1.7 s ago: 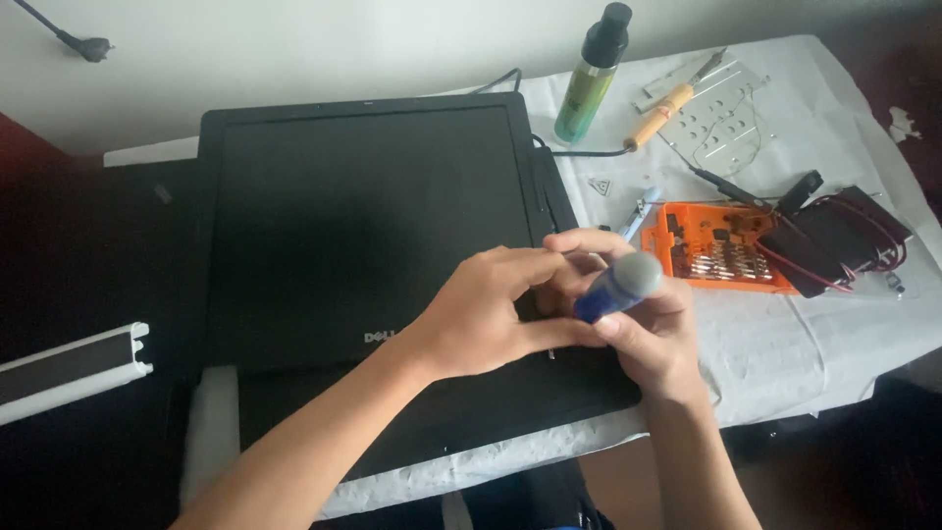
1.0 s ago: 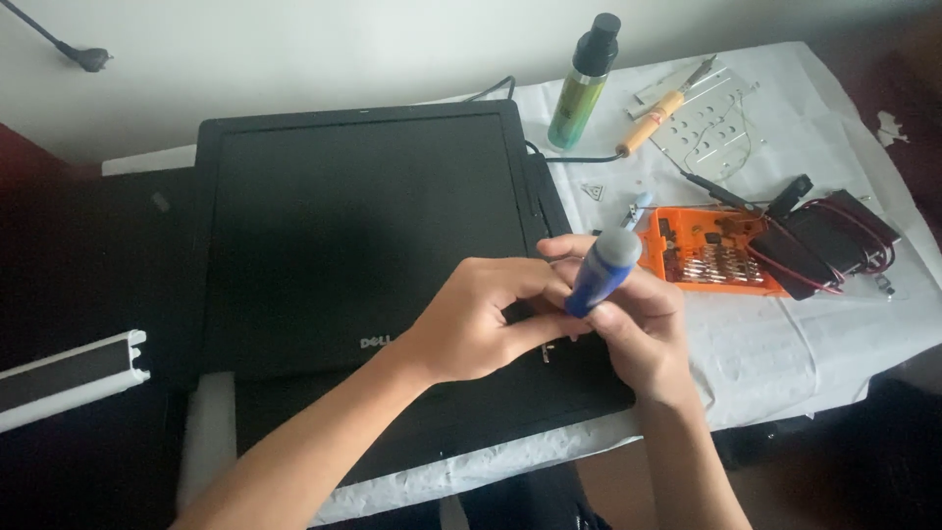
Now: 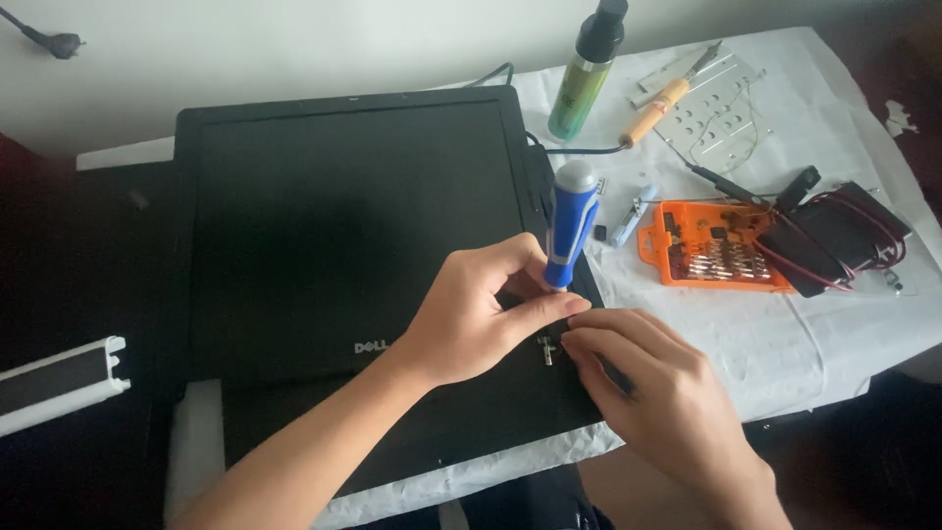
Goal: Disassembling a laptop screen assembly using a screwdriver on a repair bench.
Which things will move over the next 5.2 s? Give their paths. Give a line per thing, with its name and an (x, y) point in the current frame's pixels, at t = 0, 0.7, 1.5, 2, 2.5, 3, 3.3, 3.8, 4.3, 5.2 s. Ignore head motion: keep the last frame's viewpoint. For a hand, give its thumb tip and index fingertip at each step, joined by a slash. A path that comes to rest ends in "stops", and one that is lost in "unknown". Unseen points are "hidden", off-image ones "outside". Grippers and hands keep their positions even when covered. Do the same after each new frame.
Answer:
blue and grey screwdriver: (564, 258) (558, 250) (549, 239) (531, 217) (533, 220) (565, 263) (587, 271) (600, 278) (641, 336) (598, 263)
left hand: (578, 309)/(555, 299) (577, 303)/(555, 290) (572, 294)/(551, 283) (562, 277)/(538, 266) (563, 279)/(540, 269) (580, 327)/(566, 304) (586, 331)/(572, 309) (601, 333)/(585, 315) (601, 352)/(592, 337) (585, 318)/(585, 314)
right hand: (575, 358)/(566, 337) (571, 359)/(563, 343) (566, 345)/(561, 347) (607, 195)/(603, 184) (667, 177)/(652, 164) (592, 330)/(572, 310) (579, 330)/(562, 322) (564, 338)/(567, 322) (560, 343)/(559, 343) (572, 323)/(558, 331)

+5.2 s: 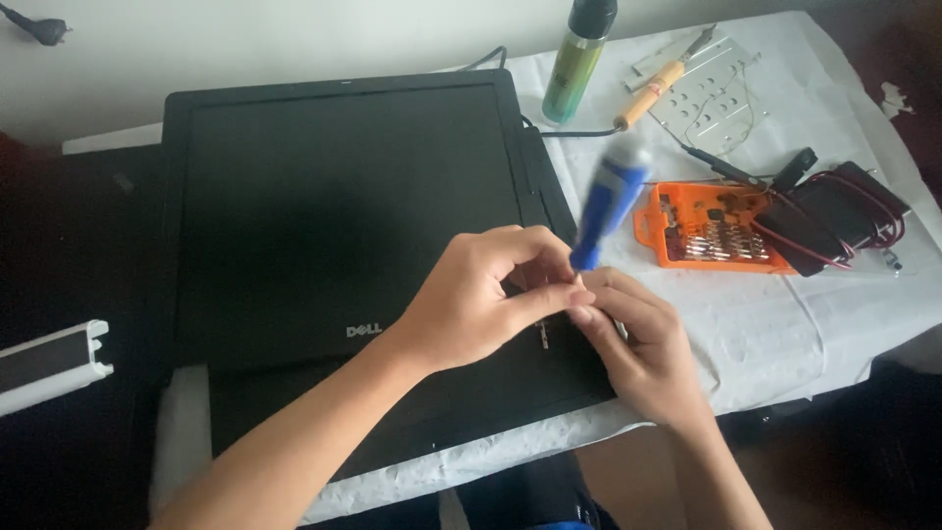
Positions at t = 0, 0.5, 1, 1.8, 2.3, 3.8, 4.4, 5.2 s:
blue and grey screwdriver: (595, 236) (553, 193) (554, 188) (583, 229) (602, 245) (601, 243) (589, 277) (611, 262)
left hand: (582, 293)/(582, 289) (571, 267)/(558, 260) (567, 262)/(553, 257) (585, 299)/(577, 281) (587, 293)/(593, 288) (586, 288)/(593, 286) (580, 316)/(574, 302) (586, 305)/(581, 306)
right hand: (569, 302)/(555, 310) (556, 320)/(559, 307) (558, 317)/(560, 307) (566, 333)/(565, 303) (564, 326)/(561, 315) (579, 326)/(563, 319) (553, 323)/(559, 318) (561, 320)/(561, 320)

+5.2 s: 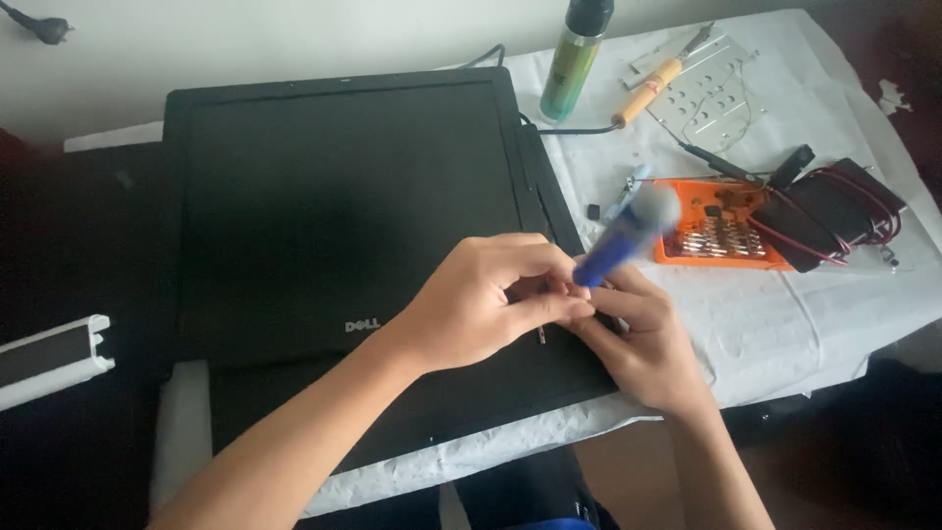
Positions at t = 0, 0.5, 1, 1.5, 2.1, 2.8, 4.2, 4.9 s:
blue and grey screwdriver: (606, 256) (560, 203) (548, 184) (564, 194) (599, 230) (602, 239) (597, 219) (534, 172)
left hand: (583, 299)/(577, 299) (573, 274)/(569, 277) (570, 262)/(560, 264) (576, 274)/(568, 274) (580, 299)/(586, 290) (578, 300)/(582, 290) (585, 311)/(553, 290) (580, 272)/(541, 276)
right hand: (558, 315)/(558, 315) (569, 317)/(561, 303) (565, 328)/(556, 314) (570, 328)/(558, 314) (604, 269)/(588, 228) (582, 274)/(585, 247) (586, 264)/(557, 234) (571, 329)/(564, 317)

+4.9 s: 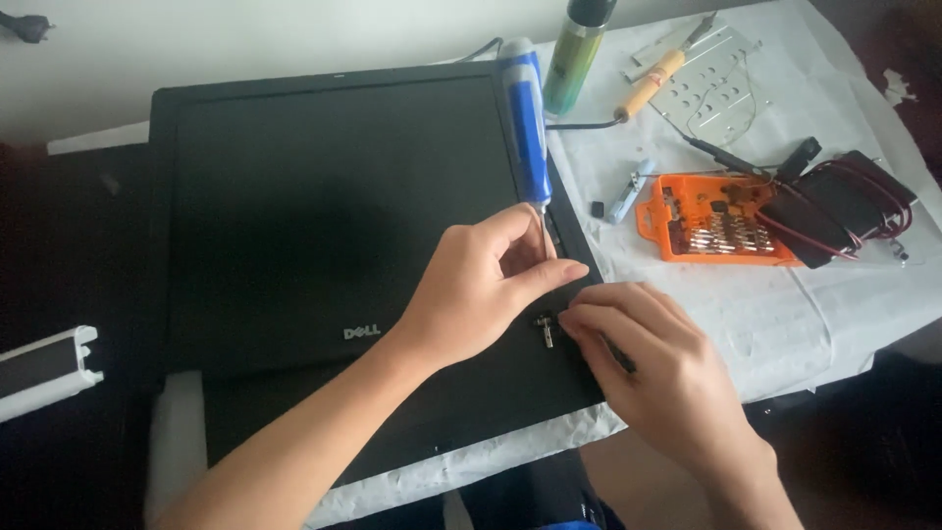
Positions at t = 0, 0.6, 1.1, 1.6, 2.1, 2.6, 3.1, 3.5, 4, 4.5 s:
blue and grey screwdriver: (534, 168) (536, 168) (539, 172) (531, 168) (516, 160) (506, 158) (505, 159) (504, 158) (506, 167) (218, 224)
left hand: (584, 270)/(543, 275) (582, 272)/(541, 277) (583, 273)/(541, 279) (585, 272)/(540, 277) (571, 253)/(535, 266) (571, 251)/(539, 259) (572, 255)/(537, 260) (571, 254)/(533, 261) (590, 247)/(553, 265) (386, 325)/(365, 344)
right hand: (575, 330)/(568, 317) (577, 332)/(556, 312) (574, 327)/(562, 316) (580, 329)/(561, 320) (562, 318)/(570, 321) (571, 307)/(569, 322) (572, 311)/(576, 327) (570, 312)/(571, 320) (649, 253)/(645, 248) (688, 223)/(677, 227)

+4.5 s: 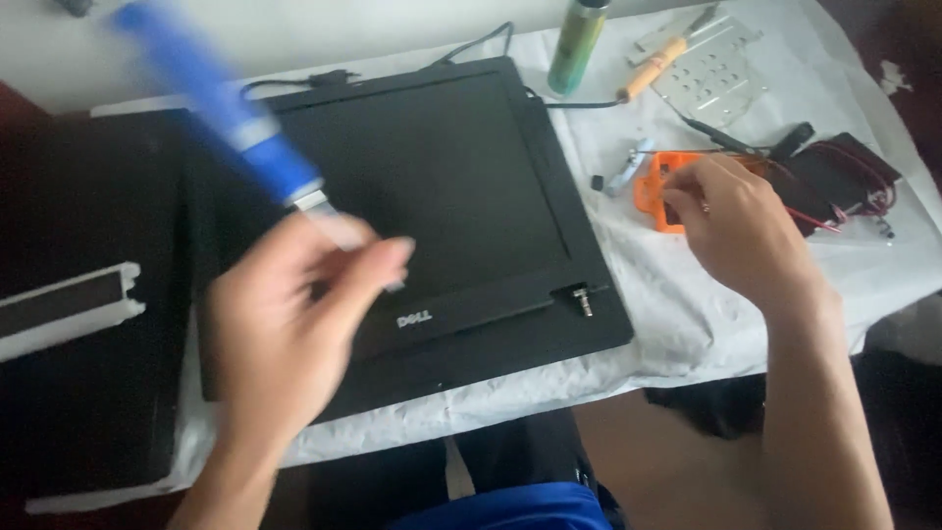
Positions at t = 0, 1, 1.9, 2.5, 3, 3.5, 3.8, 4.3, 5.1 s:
blue and grey screwdriver: (265, 152) (8, 351) outside (492, 8) (521, 34) (529, 60) (526, 49) (544, 37) (538, 22)
black Dell laptop screen assembly: (386, 211) (386, 211) (398, 300) (376, 276) stops
left hand: (401, 252)/(382, 269) (143, 384)/(145, 375) (384, 91)/(391, 92) (519, 88)/(521, 102) (522, 98)/(522, 109) (528, 96)/(530, 96) (537, 92)/(530, 88) (531, 82)/(529, 84) (539, 76)/(535, 73)
right hand: (679, 192)/(670, 198) (496, 293)/(457, 238) (427, 443)/(388, 365) (481, 31)/outside (492, 60)/(509, 39) (522, 55)/(500, 56) (513, 100)/(519, 49) (497, 94)/(500, 56) (500, 66)/(480, 57)

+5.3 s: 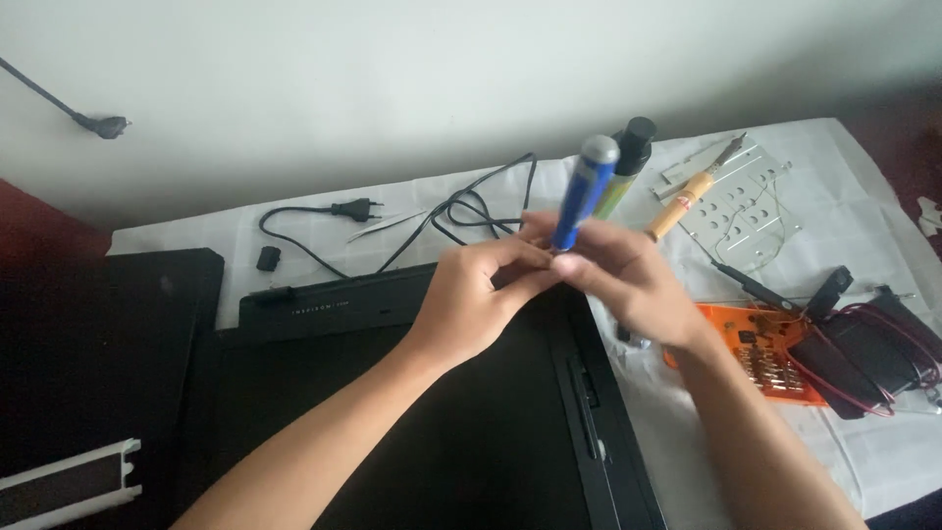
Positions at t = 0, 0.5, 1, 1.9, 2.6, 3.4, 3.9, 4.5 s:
blue and grey screwdriver: (573, 218) (528, 194) (527, 186) (440, 229) (448, 227) (413, 232) (378, 239) (369, 248)
left hand: (556, 273)/(557, 265) (554, 259)/(542, 260) (547, 256)/(536, 255) (452, 299)/(442, 296) (452, 298)/(446, 297) (442, 286)/(431, 284) (438, 290)/(436, 285) (439, 291)/(438, 277)
right hand: (554, 253)/(528, 223) (557, 293)/(554, 292) (547, 297)/(548, 294) (547, 298)/(551, 293) (543, 301)/(539, 292) (548, 290)/(547, 278) (717, 334)/(710, 326) (731, 344)/(723, 336)

